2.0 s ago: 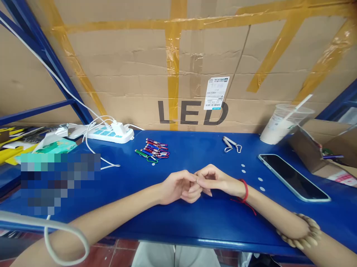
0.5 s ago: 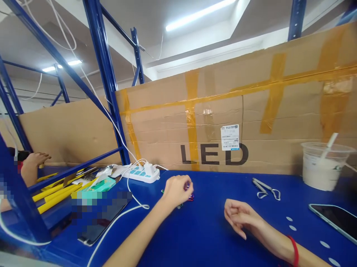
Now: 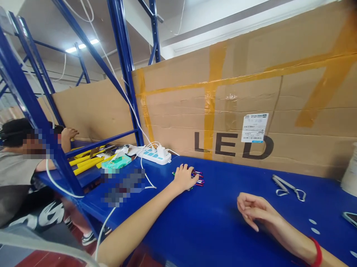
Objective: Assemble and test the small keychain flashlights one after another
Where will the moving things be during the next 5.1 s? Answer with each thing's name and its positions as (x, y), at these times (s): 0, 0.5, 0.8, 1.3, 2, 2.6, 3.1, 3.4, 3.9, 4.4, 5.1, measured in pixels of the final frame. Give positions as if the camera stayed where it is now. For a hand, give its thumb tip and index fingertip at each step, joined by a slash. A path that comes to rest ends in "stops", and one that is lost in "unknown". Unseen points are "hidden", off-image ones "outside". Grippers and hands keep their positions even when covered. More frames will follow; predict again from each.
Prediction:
purple keychain flashlight: hidden hidden hidden hidden (220, 187) (229, 202) (228, 204) (229, 206) (229, 201) (234, 196) (242, 202)
left hand: (199, 174)/(194, 169) (185, 165)/(186, 165) (177, 163)/(183, 159) (179, 167)/(183, 166) (217, 183)/(221, 182) (225, 200)/(224, 197) (224, 203)/(218, 200) (226, 208)/(221, 205) (227, 205)/(225, 201) (229, 194)/(228, 193) (235, 196)/(228, 209)
right hand: (239, 205)/(243, 211) (238, 201)/(246, 208) (239, 199)/(245, 205) (239, 200)/(244, 204) (237, 190)/(234, 185) (231, 205)/(223, 200) (232, 209)/(227, 205) (232, 207)/(226, 204) (236, 199)/(226, 195) (235, 198)/(227, 188) (232, 203)/(234, 204)

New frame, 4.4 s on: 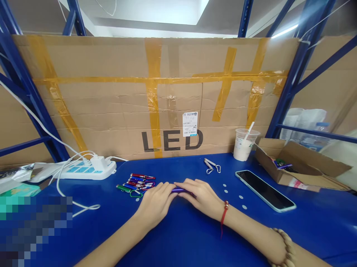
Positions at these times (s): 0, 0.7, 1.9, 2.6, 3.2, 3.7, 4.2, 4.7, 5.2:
purple keychain flashlight: (178, 191) (185, 194) (182, 190) (182, 189) (182, 195) (181, 194) (181, 196) stops
left hand: (174, 191)/(174, 189) (179, 191)/(174, 206) (157, 178)/(165, 179) (162, 181)/(170, 181) (165, 183)/(172, 182) stops
right hand: (179, 193)/(173, 185) (177, 199)/(180, 197) (178, 188)/(176, 194) (179, 189)/(183, 196) (175, 197)/(179, 200) (176, 197)/(179, 200) (175, 199)/(178, 201) (175, 199)/(177, 201) (175, 201)/(178, 202)

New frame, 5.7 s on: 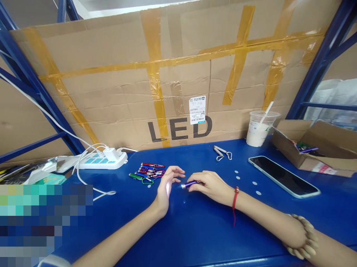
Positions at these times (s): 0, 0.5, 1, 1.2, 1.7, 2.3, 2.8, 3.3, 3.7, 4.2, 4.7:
purple keychain flashlight: (190, 184) (188, 186) (189, 186) (189, 180) (203, 162) (212, 159) (218, 156) stops
red keychain flashlight: (148, 165) (148, 165) (148, 165) (148, 165) (148, 165) hidden hidden hidden (146, 162) (182, 182) (193, 183)
left hand: (173, 171)/(182, 172) (173, 171)/(182, 173) (175, 172)/(184, 174) (174, 172)/(183, 174) (175, 174)/(178, 172) (152, 164)/(154, 159) (151, 164)/(149, 166) (150, 163)/(150, 167) (142, 155)/(144, 162) (178, 173)/(177, 183) (186, 174)/(184, 189)
right hand: (185, 187)/(185, 187) (185, 189)/(185, 191) (184, 191)/(185, 189) (186, 185)/(185, 184) (204, 168)/(201, 165) (201, 166)/(200, 162) (193, 171)/(192, 166) (195, 171)/(191, 167) (194, 174)/(191, 172) (186, 186)/(180, 180) (188, 186)/(192, 189)

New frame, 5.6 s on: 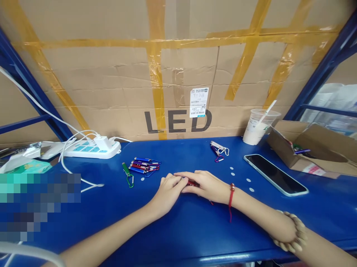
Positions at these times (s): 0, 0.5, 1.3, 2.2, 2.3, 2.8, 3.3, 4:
red keychain flashlight: (191, 182) (180, 179) (181, 180) (180, 188) (179, 186) (181, 185) stops
left hand: (186, 177)/(187, 193) (183, 175)/(179, 192) (178, 170)/(183, 173) (174, 168)/(186, 175) stops
right hand: (181, 190)/(173, 174) (186, 180)/(174, 171) (184, 182)/(177, 177) (182, 190)/(173, 184) (182, 191)/(173, 185) (181, 189)/(177, 188) (182, 190)/(180, 189) (182, 189)/(180, 189)

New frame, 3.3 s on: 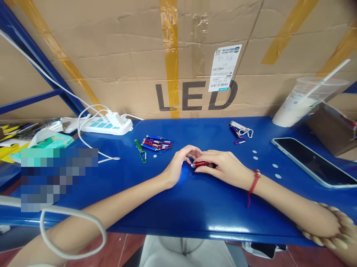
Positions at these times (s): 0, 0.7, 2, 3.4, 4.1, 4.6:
red keychain flashlight: (200, 164) (200, 164) (210, 139) hidden hidden hidden
green keychain flashlight: (138, 145) (138, 145) (138, 145) (138, 145) (138, 145) (136, 156)
left hand: (191, 147)/(202, 155) (191, 148)/(202, 157) (181, 139)/(185, 138) (142, 133)/(138, 133) (143, 127)/(142, 141) (151, 125)/(141, 143)
right hand: (197, 169)/(194, 168) (196, 168)/(193, 168) (216, 142)/(213, 143) (224, 136)/(218, 135) (221, 136)/(214, 136) (214, 140)/(208, 142)

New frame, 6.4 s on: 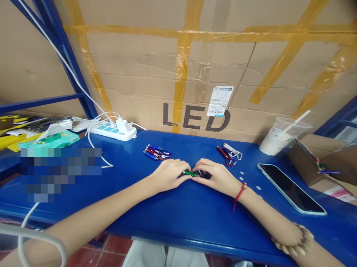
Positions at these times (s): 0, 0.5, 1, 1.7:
green keychain flashlight: (191, 174) (193, 167) (193, 165) (195, 165)
left hand: (191, 175)/(188, 173) (191, 170)/(192, 166) (189, 168)/(191, 164) (192, 167)/(194, 161)
right hand: (193, 178)/(193, 175) (197, 168)/(190, 165) (197, 166)/(189, 161) (197, 165)/(190, 165)

